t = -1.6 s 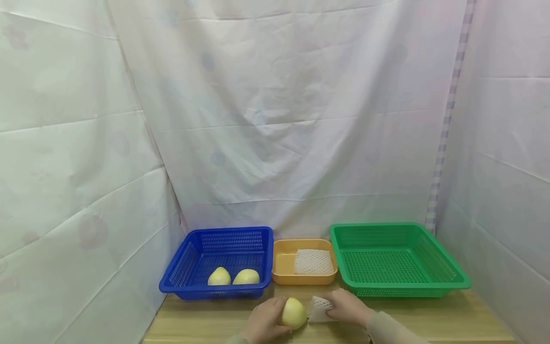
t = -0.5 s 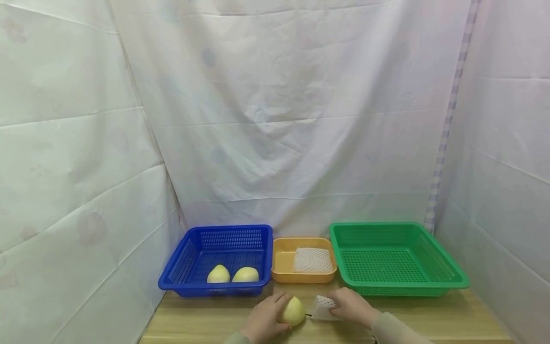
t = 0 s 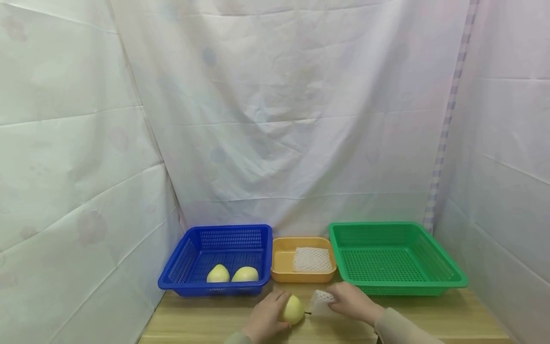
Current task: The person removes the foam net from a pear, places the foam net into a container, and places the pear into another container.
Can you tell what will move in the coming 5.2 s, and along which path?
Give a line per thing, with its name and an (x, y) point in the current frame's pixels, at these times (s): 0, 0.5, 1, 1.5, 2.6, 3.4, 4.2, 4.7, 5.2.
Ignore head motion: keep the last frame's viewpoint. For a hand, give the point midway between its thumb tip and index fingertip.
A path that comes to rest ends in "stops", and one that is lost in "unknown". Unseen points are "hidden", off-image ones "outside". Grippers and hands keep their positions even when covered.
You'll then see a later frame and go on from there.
white foam net: (322, 303) (313, 276) (306, 247) (304, 237) (308, 243) (308, 257) (305, 260) (308, 258) (309, 258)
right hand: (329, 307) (321, 283) (310, 250) (310, 243) (313, 249) (314, 257) (303, 264) (302, 274) (303, 277)

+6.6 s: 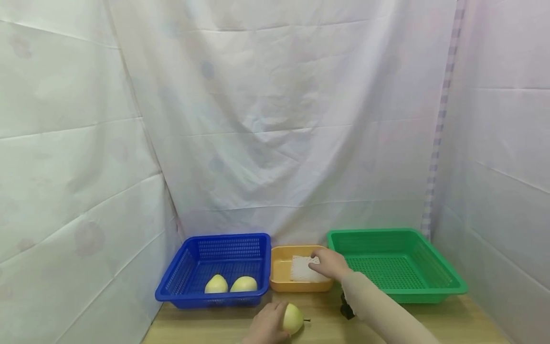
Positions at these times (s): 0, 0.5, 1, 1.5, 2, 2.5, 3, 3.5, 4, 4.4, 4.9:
right hand: (310, 265) (325, 265) (342, 280) (347, 293) stops

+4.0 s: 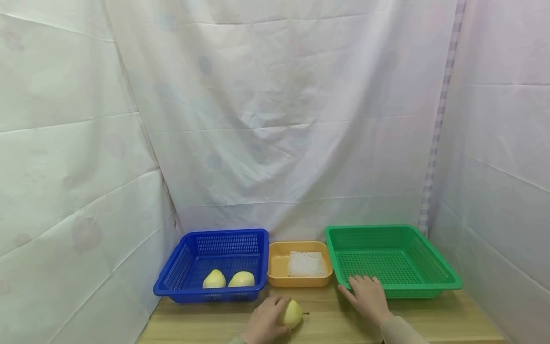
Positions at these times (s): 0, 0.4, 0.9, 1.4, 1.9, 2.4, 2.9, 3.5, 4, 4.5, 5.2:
yellow pear: (289, 312) (290, 311) (291, 308) (292, 304) (292, 299) (289, 290) (282, 280) (270, 271) (258, 262) (254, 258) (250, 250)
left hand: (290, 317) (292, 316) (293, 312) (292, 307) (293, 304) (289, 295) (282, 285) (270, 275) (259, 267) (255, 262) (251, 253)

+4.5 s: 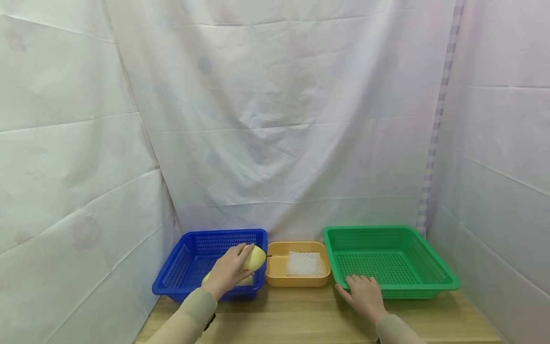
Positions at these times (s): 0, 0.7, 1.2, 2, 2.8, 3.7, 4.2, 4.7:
yellow pear: (253, 257) (248, 250) (246, 246) (240, 246) (237, 248) (230, 257) (230, 260) (231, 262)
left hand: (253, 262) (249, 253) (247, 248) (241, 248) (238, 249) (231, 258) (229, 261) (231, 262)

